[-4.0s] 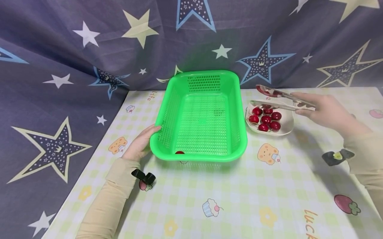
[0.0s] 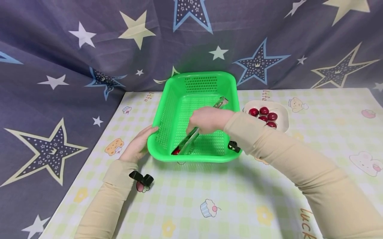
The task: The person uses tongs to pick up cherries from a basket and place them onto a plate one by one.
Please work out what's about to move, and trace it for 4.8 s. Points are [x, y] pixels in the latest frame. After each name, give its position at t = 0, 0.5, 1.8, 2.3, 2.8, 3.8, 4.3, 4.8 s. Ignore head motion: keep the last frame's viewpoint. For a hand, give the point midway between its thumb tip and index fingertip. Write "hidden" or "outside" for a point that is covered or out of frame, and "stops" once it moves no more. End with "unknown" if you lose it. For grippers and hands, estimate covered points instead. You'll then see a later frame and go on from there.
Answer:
metal tongs: [197, 127] [198, 128] [205, 121] [215, 120] [226, 121] [270, 114] [294, 117] [312, 120]
red cherry: [176, 152] [176, 152] [174, 141] [181, 135] [187, 134] [226, 115] [252, 113] [270, 111]
right hand: [190, 131] [190, 132] [196, 123] [206, 121] [216, 123] [262, 115] [286, 117] [303, 120]

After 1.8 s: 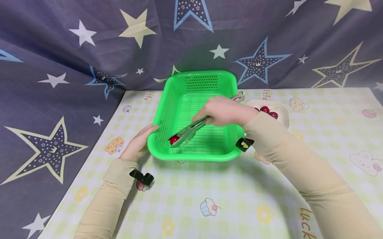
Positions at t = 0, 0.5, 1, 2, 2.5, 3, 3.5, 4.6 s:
metal tongs: [205, 120] [216, 119] [226, 121] [271, 113] [295, 117] [312, 120] [322, 122] [320, 121]
red cherry: [175, 140] [182, 134] [188, 133] [226, 114] [252, 112] [270, 110] [276, 114] [280, 123]
right hand: [197, 122] [206, 120] [217, 122] [263, 114] [286, 117] [304, 119] stops

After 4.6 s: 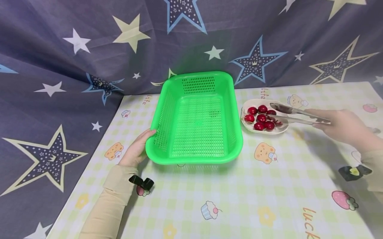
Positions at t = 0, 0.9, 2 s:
metal tongs: [318, 119] [334, 119] [330, 128]
right hand: [304, 117] [329, 103] [325, 113]

